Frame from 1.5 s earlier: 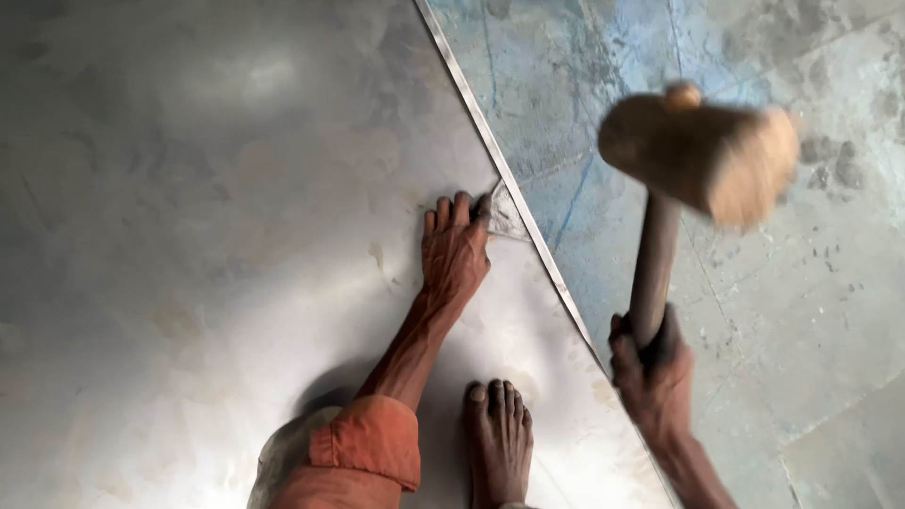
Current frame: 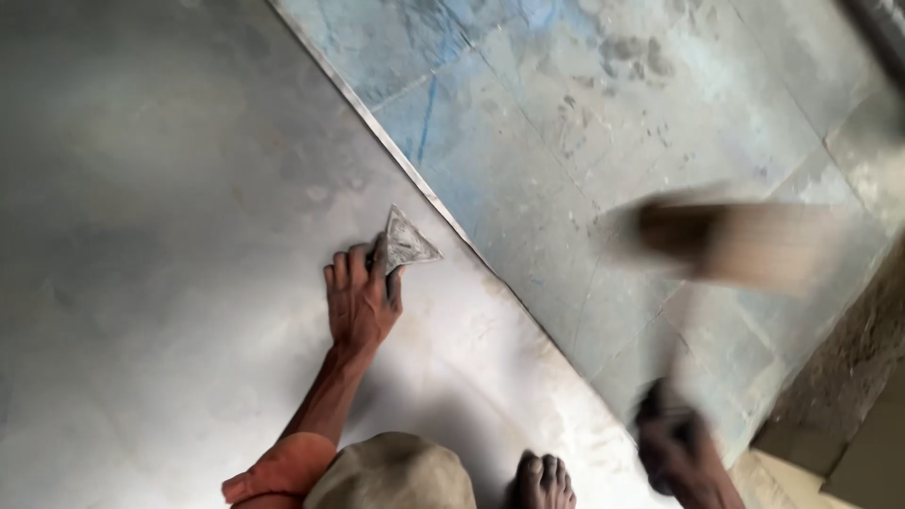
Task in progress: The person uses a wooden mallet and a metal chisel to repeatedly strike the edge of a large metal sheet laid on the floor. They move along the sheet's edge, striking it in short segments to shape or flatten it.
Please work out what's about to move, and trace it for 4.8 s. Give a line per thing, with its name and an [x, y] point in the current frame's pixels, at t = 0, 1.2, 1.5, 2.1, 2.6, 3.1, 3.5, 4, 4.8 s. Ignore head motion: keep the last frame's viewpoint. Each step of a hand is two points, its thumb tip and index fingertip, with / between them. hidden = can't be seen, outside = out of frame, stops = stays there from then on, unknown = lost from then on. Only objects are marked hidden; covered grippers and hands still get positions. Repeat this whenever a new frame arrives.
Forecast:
wooden mallet: [703, 269] [620, 377] [778, 422] [782, 477] [859, 503] [857, 498] outside outside outside
triangular metal chisel: [403, 245] [408, 234] [387, 233] [339, 235] [378, 264] [422, 297] [462, 326] [637, 497] [649, 498]
left hand: [396, 268]/[380, 233] [405, 260]/[387, 228] [381, 266]/[363, 238] [329, 275]/[323, 260] unknown
right hand: [717, 397]/[707, 388] [522, 469]/[524, 454] outside/[609, 498] outside outside outside outside outside outside

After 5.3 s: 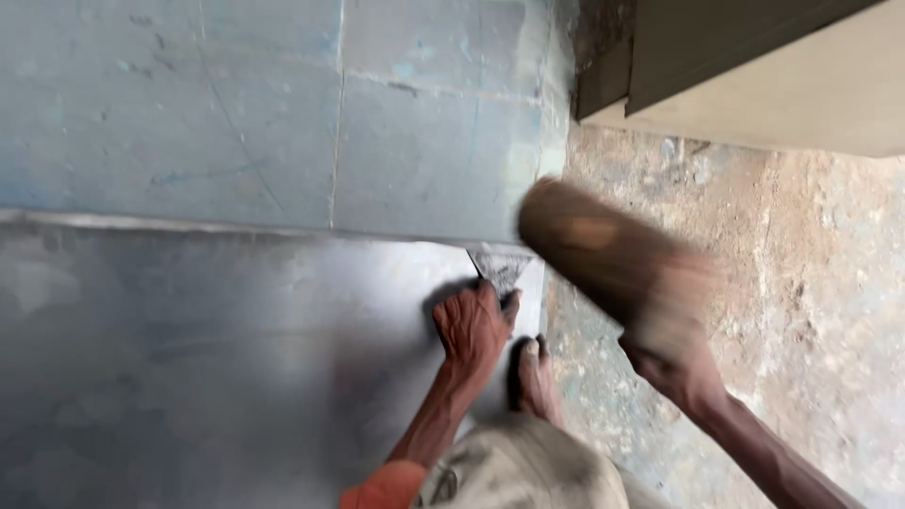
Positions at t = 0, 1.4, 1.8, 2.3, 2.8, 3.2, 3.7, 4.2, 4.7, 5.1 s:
wooden mallet: [629, 290] [608, 266] [506, 246] [544, 240] [552, 271] [558, 271] [480, 206] [503, 216] [473, 229] [531, 226]
triangular metal chisel: [499, 270] [450, 277] [448, 267] [464, 273] [496, 284] [490, 273] [406, 275] [375, 265] [409, 270] [431, 270]
left hand: [523, 300]/[489, 317] [461, 307]/[429, 311] [465, 303]/[435, 307] [479, 303]/[451, 309] [510, 303]/[478, 314] [508, 305]/[477, 313] [415, 296]/[385, 299] [392, 296]/[358, 308] [419, 298]/[391, 301] [447, 303]/[420, 312]
right hand: [627, 332]/[641, 327] [607, 336]/[619, 314] [568, 313]/[578, 305] [582, 328]/[589, 313] [604, 336]/[610, 318] [622, 340]/[627, 315] [533, 323]/[541, 307] [485, 311]/[498, 295] [529, 313]/[533, 289] [552, 321]/[560, 300]

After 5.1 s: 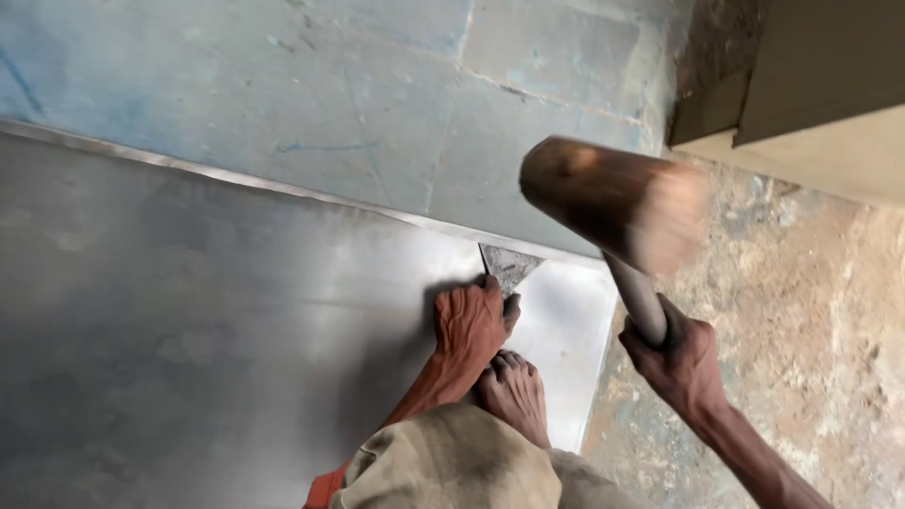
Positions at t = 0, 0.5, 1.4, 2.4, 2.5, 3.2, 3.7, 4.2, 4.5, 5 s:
wooden mallet: [617, 240] [613, 283] [454, 211] [513, 241] [556, 212] [521, 249] [357, 154] [389, 137] [431, 136] [471, 215]
triangular metal chisel: [508, 269] [523, 277] [375, 234] [442, 250] [456, 251] [368, 251] [310, 214] [335, 221] [367, 225] [372, 242]
left hand: [519, 304]/[491, 308] [526, 312]/[499, 305] [388, 274]/[365, 262] [457, 282]/[433, 270] [464, 283]/[438, 274] [379, 289]/[351, 275] [319, 248]/[291, 240] [345, 257]/[321, 243] [371, 260]/[349, 251] [372, 285]/[349, 272]
right hand: [626, 337]/[636, 318] [653, 357]/[663, 337] [527, 267]/[528, 248] [587, 298]/[593, 275] [589, 304]/[598, 279] [581, 305]/[592, 282] [448, 205]/[464, 200] [485, 248]/[494, 233] [515, 253]/[521, 238] [542, 273]/[551, 249]

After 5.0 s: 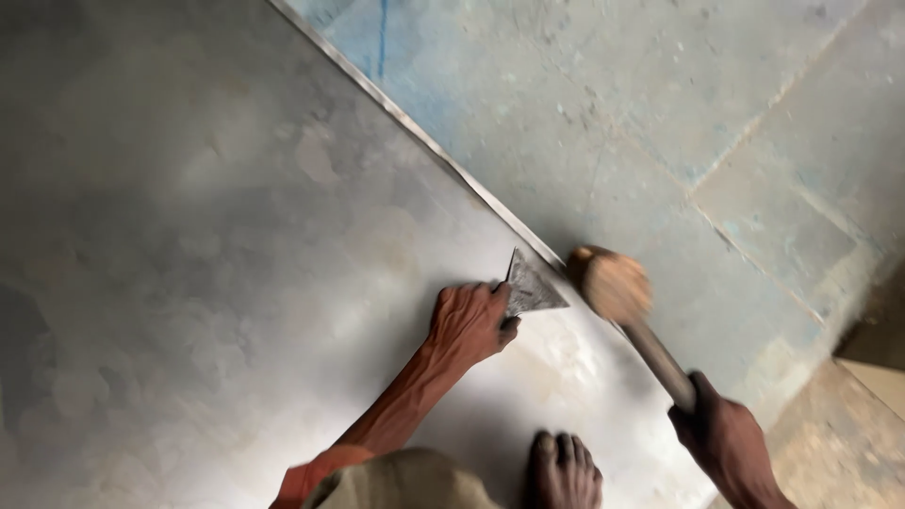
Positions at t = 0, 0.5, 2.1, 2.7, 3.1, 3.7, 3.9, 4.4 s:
wooden mallet: [622, 311] [584, 174] [383, 305] [491, 145] [539, 151] [465, 139] [499, 130] [453, 64]
triangular metal chisel: [527, 288] [462, 210] [312, 304] [433, 191] [421, 185] [411, 170] [405, 162] [397, 153]
left hand: [508, 324]/[493, 303] [457, 242]/[439, 219] [361, 332]/[346, 307] [430, 217]/[411, 182] [414, 211]/[400, 178] [401, 196]/[386, 160] [398, 191]/[383, 157] [392, 184]/[376, 150]
right hand: [671, 398]/[689, 381] [596, 312]/[614, 303] [598, 342]/[601, 333] [536, 281]/[553, 257] [554, 292]/[569, 279] [526, 259]/[538, 240] [524, 246]/[538, 235] [513, 226]/[521, 205]

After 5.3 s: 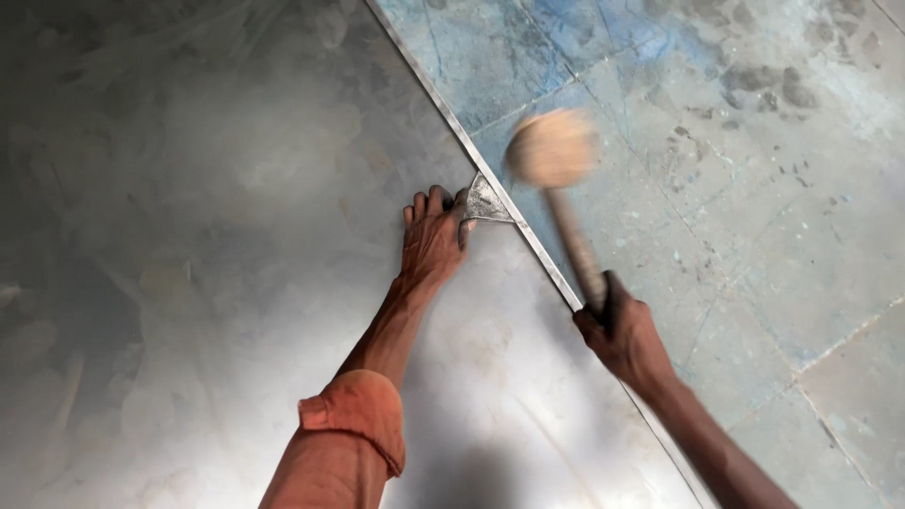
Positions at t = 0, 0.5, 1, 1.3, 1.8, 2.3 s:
wooden mallet: [554, 184] [571, 101] [489, 154] [478, 121] [449, 56] [605, 220]
triangular metal chisel: [482, 204] [437, 158] [401, 163] stops
left hand: [469, 227]/[465, 195] [433, 191]/[422, 163] [402, 190]/[381, 169] [404, 191]/[383, 171] [402, 193]/[380, 171] [406, 191]/[386, 177]
right hand: [587, 304]/[602, 284] [575, 273]/[588, 256] [547, 259]/[564, 239] [532, 229]/[548, 209] [506, 171]/[520, 158] [619, 345]/[635, 330]

